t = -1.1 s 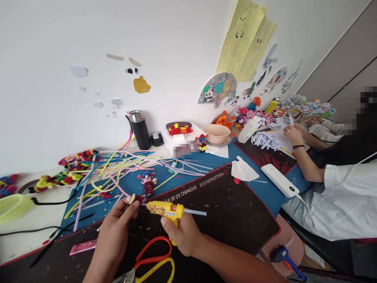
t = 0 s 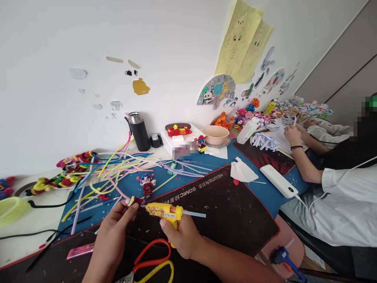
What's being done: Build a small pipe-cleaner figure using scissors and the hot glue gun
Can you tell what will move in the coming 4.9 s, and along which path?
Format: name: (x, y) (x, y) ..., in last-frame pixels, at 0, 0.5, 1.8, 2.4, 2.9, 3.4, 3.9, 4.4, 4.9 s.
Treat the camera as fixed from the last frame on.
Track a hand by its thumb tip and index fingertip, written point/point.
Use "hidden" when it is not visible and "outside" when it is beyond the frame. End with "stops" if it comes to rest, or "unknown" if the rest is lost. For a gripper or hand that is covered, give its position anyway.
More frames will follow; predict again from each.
yellow hot glue gun: (167, 213) (168, 212) (170, 211) (170, 209) (170, 207) (174, 204) (172, 206) (174, 203) (169, 215)
small maroon pipe-cleaner arm with pale cuff: (134, 201) (135, 201) (136, 202) (136, 201) (135, 201) (135, 202) (134, 202) (113, 200) (125, 203)
left hand: (140, 201)/(136, 204) (141, 201)/(136, 204) (143, 203)/(137, 204) (143, 202)/(136, 203) (140, 202)/(136, 202) (139, 201)/(135, 202) (141, 202)/(135, 204) (122, 198)/(119, 201) (130, 204)/(127, 202)
right hand: (157, 221)/(166, 229) (156, 222)/(166, 231) (157, 217)/(161, 227) (158, 216)/(161, 228) (159, 215)/(161, 225) (165, 208)/(166, 220) (165, 209)/(161, 221) (170, 203)/(163, 214) (166, 209)/(171, 222)

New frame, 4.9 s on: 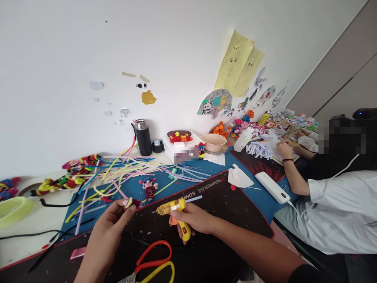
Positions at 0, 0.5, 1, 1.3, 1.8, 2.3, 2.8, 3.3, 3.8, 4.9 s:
maroon pipe-cleaner figure with blue and pink headdress: (149, 189) (149, 189) (149, 189) (149, 189) (149, 189) (149, 189) (149, 189) (149, 189) (149, 188) (145, 180)
small maroon pipe-cleaner arm with pale cuff: (131, 203) (135, 204) (141, 205) (148, 207) (155, 210) (155, 216) (153, 218) (131, 202) (139, 197) (132, 198)
left hand: (137, 203)/(132, 203) (143, 204)/(139, 207) (149, 205)/(144, 208) (155, 208)/(150, 214) (160, 211)/(156, 218) (157, 222)/(159, 209) (156, 222)/(156, 215) (137, 201)/(131, 198) (144, 198)/(140, 193) (135, 195)/(134, 194)
right hand: (169, 209)/(173, 224) (174, 213)/(185, 228) (176, 210)/(177, 218) (154, 212)/(157, 210) (156, 213)/(158, 212) (156, 219)/(159, 217) (151, 223)/(157, 220) (156, 198)/(160, 201) (153, 195)/(163, 200) (138, 188)/(151, 190)

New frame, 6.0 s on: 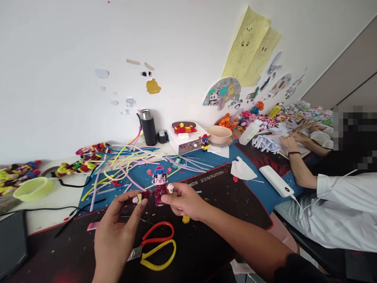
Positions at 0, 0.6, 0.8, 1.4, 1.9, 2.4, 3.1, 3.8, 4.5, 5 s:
maroon pipe-cleaner figure with blue and pink headdress: (160, 186) (160, 189) (161, 189) (161, 191) (163, 191) (159, 196) (161, 200) (165, 205) (162, 209) (160, 200)
small maroon pipe-cleaner arm with pale cuff: (136, 196) (146, 196) (148, 196) (150, 199) (151, 199) (147, 206) (155, 210) (159, 215) (156, 221) (157, 213)
right hand: (159, 198)/(166, 198) (158, 204)/(166, 199) (158, 204)/(167, 199) (157, 205)/(165, 201) (158, 205)/(164, 202) (157, 211)/(167, 205) (161, 221)/(164, 213) (163, 231)/(167, 218) (162, 238)/(167, 222) (161, 218)/(165, 212)

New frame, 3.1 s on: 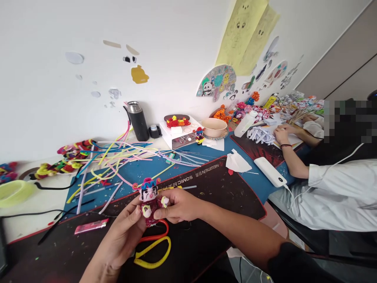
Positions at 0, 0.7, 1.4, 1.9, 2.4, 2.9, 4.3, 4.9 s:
maroon pipe-cleaner figure with blue and pink headdress: (150, 201) (154, 206) (151, 210) (150, 201) (148, 203) (136, 196) (132, 202) (132, 201)
small maroon pipe-cleaner arm with pale cuff: (146, 210) (150, 215) (147, 221) (149, 212) (146, 211) (143, 198) stops
left hand: (144, 204)/(148, 199) (146, 210)/(154, 200) (145, 216)/(154, 202) (143, 205)/(147, 193) (143, 208)/(148, 200) (139, 200)/(138, 197) (138, 205)/(137, 198) (140, 205)/(138, 200)
right hand: (151, 223)/(156, 212) (153, 232)/(159, 216) (153, 239)/(160, 221) (151, 219)/(157, 211) (146, 227)/(155, 214) (145, 208)/(145, 202) (142, 210)/(142, 209) (142, 210)/(140, 211)

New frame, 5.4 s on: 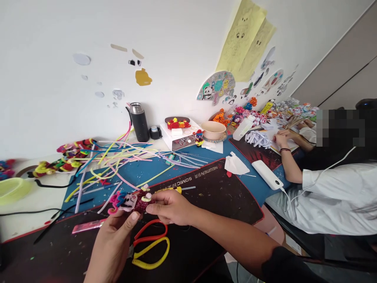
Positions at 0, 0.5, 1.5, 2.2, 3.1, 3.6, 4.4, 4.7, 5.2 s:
maroon pipe-cleaner figure with blue and pink headdress: (134, 202) (133, 201) (133, 200) (134, 200) (135, 199) (136, 196) (120, 198) (120, 199) (134, 198)
small maroon pipe-cleaner arm with pale cuff: (145, 198) (145, 198) (146, 197) (146, 195) (147, 197) (148, 195) (118, 206) (115, 210) (135, 211)
left hand: (138, 208)/(136, 206) (140, 206)/(135, 206) (142, 204)/(139, 201) (142, 203)/(138, 202) (143, 206)/(142, 200) (145, 204)/(144, 196) (127, 205)/(125, 204) (123, 206)/(128, 201) (138, 210)/(139, 203)
right hand: (142, 212)/(143, 210) (141, 213)/(141, 210) (140, 215)/(139, 210) (139, 214)/(142, 211) (144, 207)/(144, 209) (145, 206)/(143, 207) (146, 207)/(139, 209) (151, 192)/(147, 197) (154, 185)/(157, 193)

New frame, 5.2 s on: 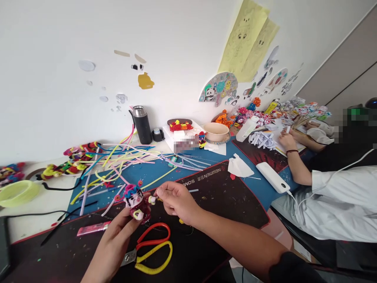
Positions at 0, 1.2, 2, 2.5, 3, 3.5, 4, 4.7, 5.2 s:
maroon pipe-cleaner figure with blue and pink headdress: (137, 201) (140, 202) (136, 194) (140, 195) (139, 197) (133, 202) (128, 213) (137, 205) (137, 204)
small maroon pipe-cleaner arm with pale cuff: (138, 214) (138, 212) (144, 200) (150, 196) (150, 197) (139, 214) (131, 236) (145, 215) (147, 211)
left hand: (141, 213)/(142, 206) (144, 211)/(144, 206) (147, 202)/(146, 192) (142, 202)/(143, 194) (143, 203)/(144, 195) (136, 211)/(137, 207) (131, 224)/(136, 209) (137, 213)/(140, 208) (138, 211)/(141, 208)
right hand: (157, 189)/(160, 196) (160, 190)/(160, 196) (149, 201)/(152, 209) (152, 198)/(151, 213) (153, 200)/(156, 213) (143, 213)/(142, 213) (137, 231)/(145, 224) (146, 218)/(145, 222) (145, 219)/(144, 223)

